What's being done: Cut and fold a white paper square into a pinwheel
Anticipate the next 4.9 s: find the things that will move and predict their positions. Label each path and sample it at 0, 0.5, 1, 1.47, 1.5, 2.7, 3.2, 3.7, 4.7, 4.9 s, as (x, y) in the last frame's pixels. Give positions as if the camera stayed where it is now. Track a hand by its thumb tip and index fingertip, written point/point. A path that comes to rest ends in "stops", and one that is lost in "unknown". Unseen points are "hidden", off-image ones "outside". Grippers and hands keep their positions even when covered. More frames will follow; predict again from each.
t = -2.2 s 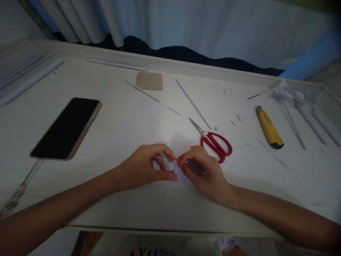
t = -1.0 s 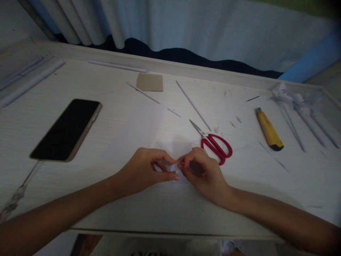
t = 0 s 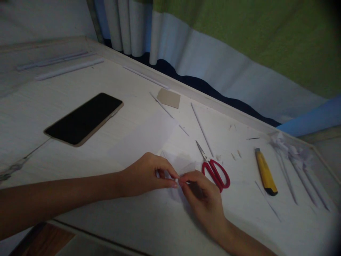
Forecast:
left hand: (178, 187)/(180, 180) (180, 191)/(179, 184) (179, 196)/(180, 188) (180, 193)/(180, 186) (180, 194)/(180, 186) (179, 196)/(180, 188) (182, 196)/(180, 177) (181, 198)/(183, 186) (180, 198)/(180, 181) (180, 197)/(180, 184)
right hand: (186, 184)/(181, 184) (189, 183)/(184, 178) (188, 180)/(188, 176) (188, 183)/(187, 179) (187, 183)/(187, 179) (186, 185)/(186, 181) (187, 184)/(187, 182) stops

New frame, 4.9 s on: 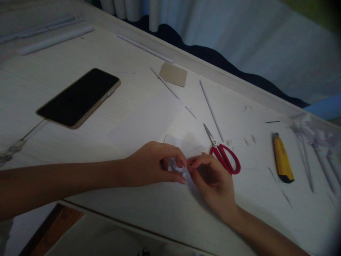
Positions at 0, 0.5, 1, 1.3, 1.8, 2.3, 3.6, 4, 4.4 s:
left hand: (183, 183)/(184, 169) (182, 182)/(185, 174) (181, 182)/(185, 174) (182, 182)/(186, 175) (182, 183)/(185, 176) (182, 183)/(185, 177) stops

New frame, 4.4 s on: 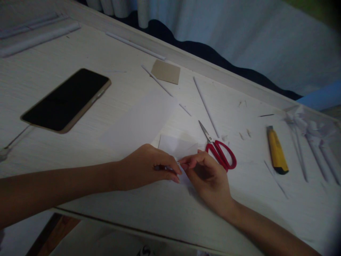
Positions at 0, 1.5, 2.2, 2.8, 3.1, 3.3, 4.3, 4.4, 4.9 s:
partly folded white paper pinwheel: (178, 164) (178, 167) (180, 171) (181, 172) (180, 170) (179, 168) stops
left hand: (177, 181)/(179, 177) (177, 185)/(179, 181) (176, 190)/(180, 186) (176, 193)/(181, 189) (176, 189)/(181, 184) (177, 188)/(180, 183) (177, 187)/(179, 182) (176, 187)/(179, 182) (177, 190)/(181, 184)
right hand: (187, 168)/(190, 169) (189, 169)/(187, 170) (188, 173)/(191, 171) (188, 177)/(187, 173) (188, 175)/(184, 170) (186, 171)/(184, 166) (183, 171)/(185, 167) (184, 169)/(186, 166) (185, 173)/(187, 165)

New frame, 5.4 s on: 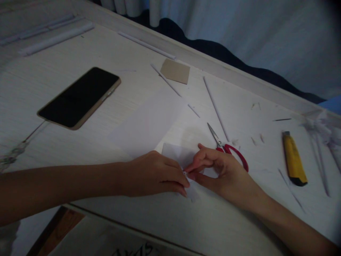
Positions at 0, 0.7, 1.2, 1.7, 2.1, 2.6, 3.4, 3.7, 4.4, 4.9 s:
partly folded white paper pinwheel: (184, 173) (184, 173) (184, 172) (185, 171) (188, 175) (187, 181) stops
left hand: (184, 194)/(187, 188) (183, 193)/(185, 189) (182, 190)/(185, 189) (181, 188)/(186, 189) (182, 197)/(189, 197) (181, 206)/(187, 203) (182, 205)/(188, 205) (182, 207)/(187, 204) (183, 205)/(188, 201) (184, 203)/(188, 198)
right hand: (191, 177)/(194, 171) (192, 176)/(194, 175) (193, 174)/(194, 174) (193, 174)/(194, 173) (199, 179)/(199, 178) (198, 184)/(197, 184) (194, 192)/(199, 185) (194, 190)/(201, 182) (195, 185)/(198, 179) (194, 187)/(198, 177)

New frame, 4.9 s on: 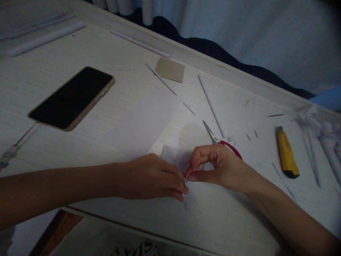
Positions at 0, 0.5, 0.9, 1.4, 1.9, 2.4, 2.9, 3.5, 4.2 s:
partly folded white paper pinwheel: (183, 176) (182, 176) (182, 177) (183, 174) (183, 173) (183, 170) (182, 167) stops
left hand: (180, 199)/(184, 195) (178, 196)/(183, 195) (176, 198)/(181, 198) (178, 194)/(182, 196) (178, 193)/(182, 192) (181, 189)/(185, 183) (180, 189)/(181, 181) (182, 191)/(182, 186) (181, 188)/(182, 181)
right hand: (189, 183)/(194, 173) (187, 182)/(192, 176) (188, 182)/(188, 180) (187, 182)/(192, 176) (189, 175)/(188, 174) (192, 176)/(184, 169) (192, 165)/(188, 158) (191, 167)/(192, 165) (187, 170)/(188, 169)

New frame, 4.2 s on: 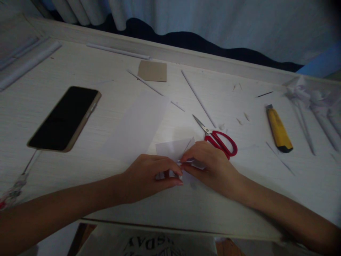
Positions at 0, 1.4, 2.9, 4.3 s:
left hand: (178, 186)/(179, 180) (179, 186)/(180, 179) (178, 183)/(183, 172) (179, 185)/(181, 178)
right hand: (182, 169)/(183, 167) (189, 169)/(184, 166) stops

